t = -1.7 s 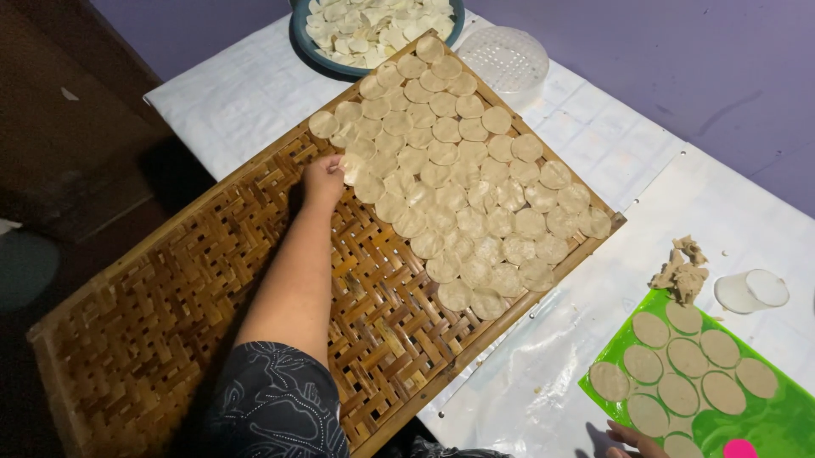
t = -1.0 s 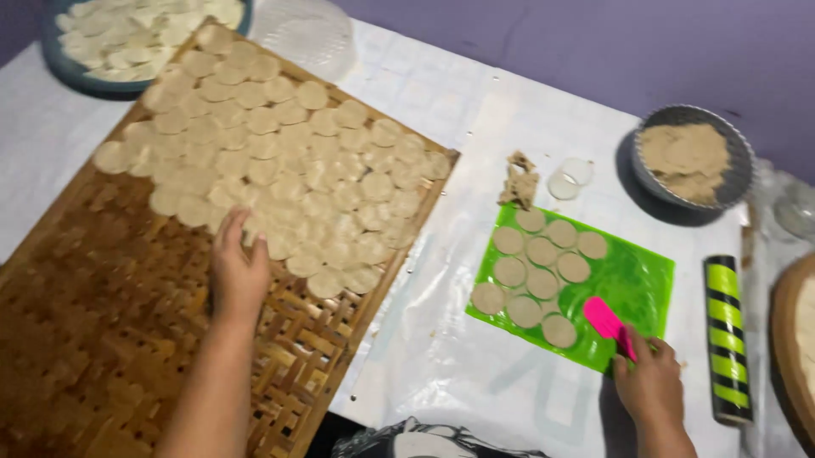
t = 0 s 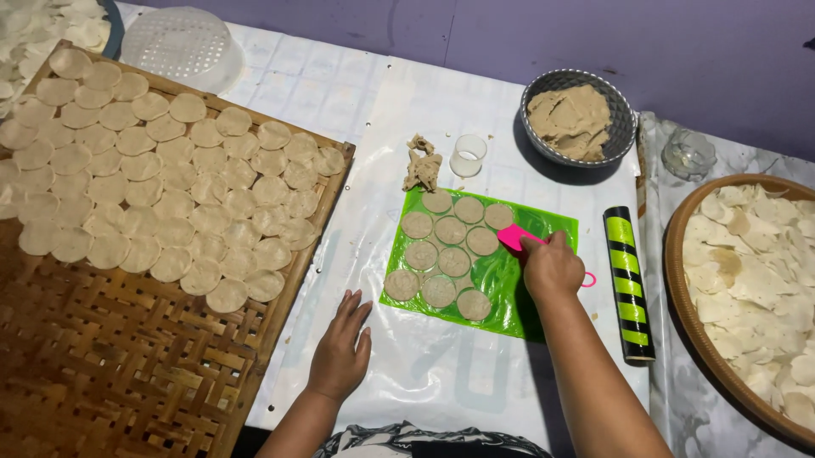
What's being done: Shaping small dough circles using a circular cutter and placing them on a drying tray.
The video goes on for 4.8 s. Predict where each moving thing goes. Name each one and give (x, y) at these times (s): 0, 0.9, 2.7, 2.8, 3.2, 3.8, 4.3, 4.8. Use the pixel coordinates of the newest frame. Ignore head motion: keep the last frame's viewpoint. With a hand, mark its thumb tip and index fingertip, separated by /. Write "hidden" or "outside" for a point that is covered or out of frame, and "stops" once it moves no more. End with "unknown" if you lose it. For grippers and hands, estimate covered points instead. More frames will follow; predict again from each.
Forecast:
pink spatula: (523, 240) (455, 256) hidden (453, 293) (524, 259) (508, 255) (495, 240) (415, 292)
dough circle: (499, 215) (420, 249) (20, 236) (21, 237) outside stops
dough circle: (481, 240) (481, 240) (481, 240) (481, 240) (481, 240) (481, 240) (477, 227) (385, 292)
left hand: (366, 329)/(369, 302) (362, 273)/(391, 273) (13, 241)/outside (11, 243)/outside (184, 244)/(161, 219) (358, 316)/(364, 298) (350, 304)/(356, 292) (370, 289)/(377, 287)
right hand: (529, 248)/(524, 241) (478, 271)/(461, 252) unknown

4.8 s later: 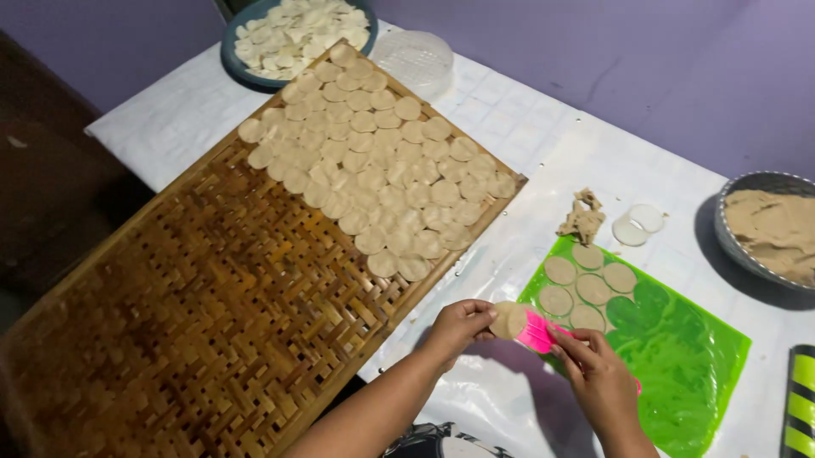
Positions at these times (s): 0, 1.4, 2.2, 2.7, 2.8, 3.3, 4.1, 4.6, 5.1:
pink spatula: (540, 332) (516, 337) (449, 304) (445, 282) (444, 283) (449, 332) (582, 456) (580, 446) (550, 432)
woven bamboo drying tray: (261, 252) (261, 252) (248, 248) (251, 242) (250, 239) (278, 212) stops
dough circle: (507, 319) (226, 149) (232, 131) stops
dough circle: (591, 369) (591, 369) (591, 369) (591, 369) (591, 369) (591, 369) (591, 369) (591, 369) (533, 387)
left hand: (491, 310)/(495, 311) (211, 140)/(210, 135) (178, 139)/(185, 142) (185, 131)/(187, 132) (188, 133)/(185, 131) (291, 214)/(276, 182) (432, 381)/(444, 355) (430, 383)/(442, 359) (455, 377)/(474, 373)
right hand: (555, 352)/(552, 330) (506, 356)/(505, 328) (436, 342)/(437, 319) (432, 319)/(434, 304) (433, 317)/(435, 305) (449, 354)/(457, 332) outside outside/(593, 447) outside/(560, 432)

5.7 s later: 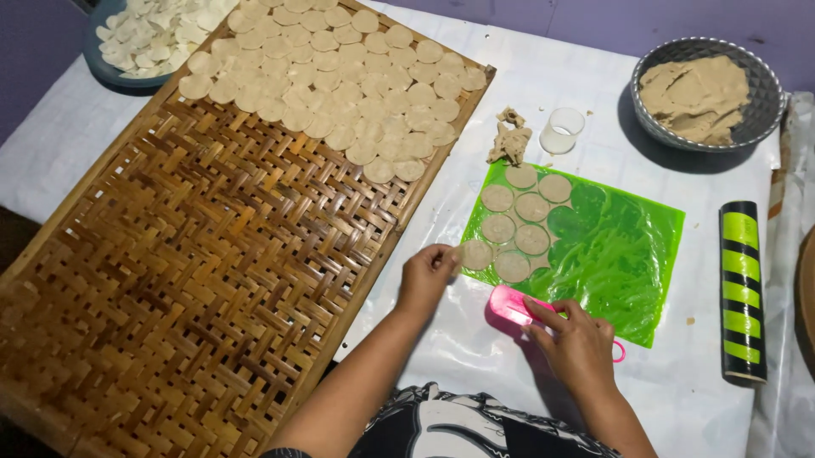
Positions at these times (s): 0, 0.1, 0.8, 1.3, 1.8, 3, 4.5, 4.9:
pink spatula: (517, 307) (516, 307) (516, 307) (520, 300) (566, 250) (595, 209) (603, 223) (603, 234)
dough circle: (469, 256) (423, 238) (400, 191) (397, 191) stops
left hand: (456, 255)/(457, 255) (426, 234)/(425, 233) (392, 189)/(387, 183) (388, 190)/(381, 186) (440, 247)/(439, 235) (447, 260)/(450, 250) stops
right hand: (527, 331)/(529, 305) (528, 332)/(529, 307) (527, 333)/(530, 307) (530, 326)/(535, 300) (572, 271)/(579, 255) (570, 230)/(578, 218) (573, 251)/(574, 244) (625, 277)/(623, 254)

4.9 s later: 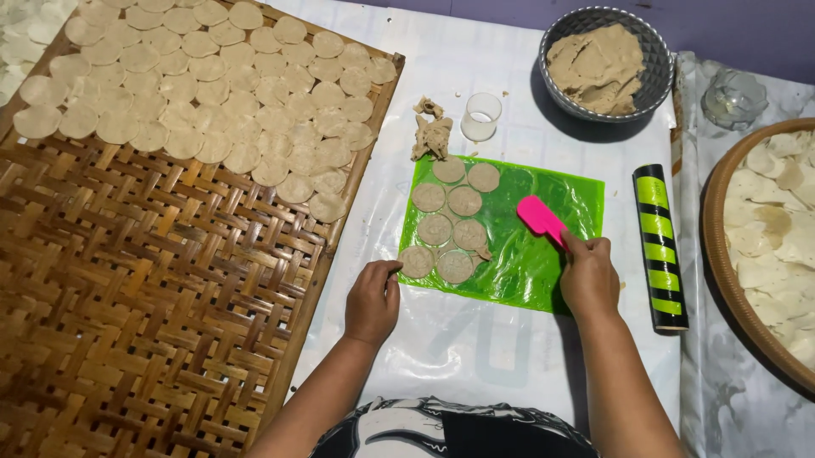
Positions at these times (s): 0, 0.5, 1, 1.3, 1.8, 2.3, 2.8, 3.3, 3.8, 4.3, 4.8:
pink spatula: (544, 219) (504, 266) (484, 219) (442, 144) (524, 160) (516, 196) (514, 199) (496, 185) (424, 259) (431, 262) (455, 262)
dough circle: (484, 177) (484, 177) (484, 177) (484, 177) (484, 177) (484, 177) (484, 177) (477, 170) (394, 255) (319, 235) (302, 215)
small dough scrap: (484, 254) (481, 255) (467, 203) (422, 121) hidden hidden hidden hidden hidden hidden hidden
left hand: (394, 277)/(398, 264) (393, 277)/(397, 266) (393, 278)/(397, 265) (393, 280)/(398, 268) (393, 279)/(398, 268) (393, 280)/(399, 269) (393, 279)/(398, 268) (386, 266)/(392, 259) (381, 240)/(390, 237) (315, 232)/(306, 209) (286, 217)/(264, 180)
right hand: (569, 257)/(564, 236) (529, 280)/(524, 269) (507, 242)/(502, 219) (463, 168)/(459, 162) (537, 193)/(532, 176) (530, 216)/(529, 207) (529, 215)/(528, 203) (513, 204)/(512, 188) (456, 275)/(438, 255) (456, 279)/(449, 263) (481, 281)/(474, 266)

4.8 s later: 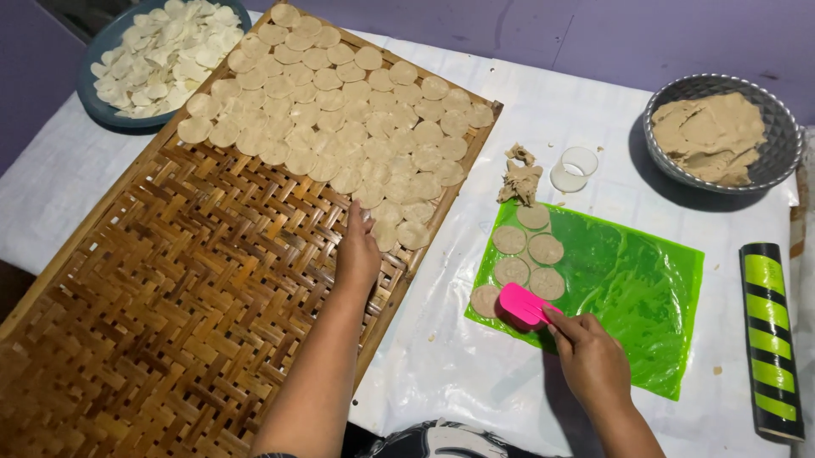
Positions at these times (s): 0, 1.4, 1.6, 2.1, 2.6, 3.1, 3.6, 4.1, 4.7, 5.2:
pink spatula: (526, 305) (566, 254) (550, 255) (508, 284) (530, 288) (556, 295) (591, 319) (576, 307) (546, 289) (594, 292)
dough circle: (545, 249) (536, 246) (523, 247) (469, 281) (370, 233) (354, 220) stops
dough circle: (546, 284) (546, 284) (546, 284) (546, 284) (546, 284) (546, 284) (546, 284) (546, 284) (515, 277) (522, 273)
left hand: (368, 235)/(356, 200) (448, 306)/(448, 276) (441, 292)/(442, 271) (455, 274)/(458, 271) (369, 227)/(368, 223) (340, 215)/(337, 209) (385, 253)/(369, 227) (448, 310)/(446, 282) (445, 291)/(446, 272) (494, 281)/(500, 273)
right hand: (551, 329)/(545, 313) (586, 271)/(583, 259) (573, 276)/(567, 258) (534, 304)/(521, 287) (558, 309)/(551, 293) (585, 320)/(579, 304) (615, 344)/(612, 328) (597, 325)/(593, 311) (575, 313)/(568, 295) (613, 319)/(610, 304)

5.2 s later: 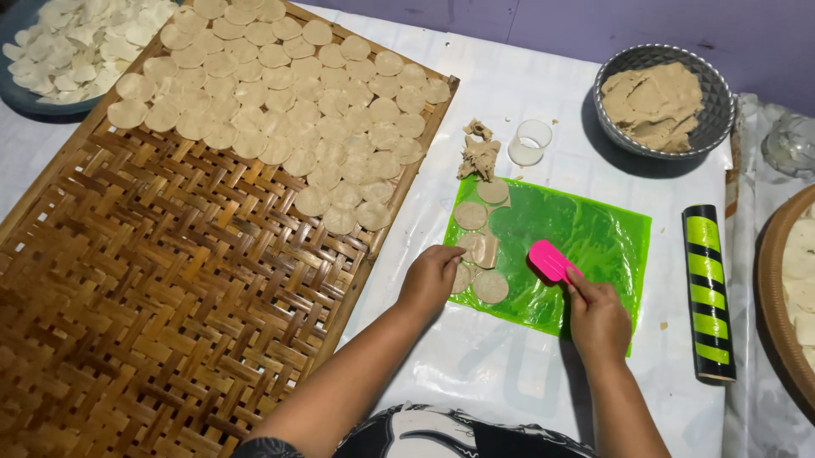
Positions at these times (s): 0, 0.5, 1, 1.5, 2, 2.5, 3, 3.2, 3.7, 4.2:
pink spatula: (553, 263) (548, 277) (547, 276) (546, 278) (542, 280) (541, 282) (533, 234) (539, 208) (519, 218) (519, 243)
dough circle: (483, 249) (495, 247) (453, 235) (395, 227) (303, 184) (292, 184) (279, 186) stops
left hand: (456, 260)/(462, 251) (509, 266)/(488, 245) (456, 231)/(456, 227) (389, 222)/(393, 217) (295, 179)/(295, 173) (278, 183)/(272, 175) (382, 254)/(367, 228) (402, 276)/(394, 248) stops
right hand: (570, 288)/(567, 273) (565, 304)/(563, 287) (566, 301)/(563, 286) (564, 303)/(562, 288) (562, 307)/(560, 289) (561, 307)/(560, 290) (548, 253)/(549, 242) (549, 224)/(549, 217) (529, 236)/(529, 227) (539, 257)/(535, 244)

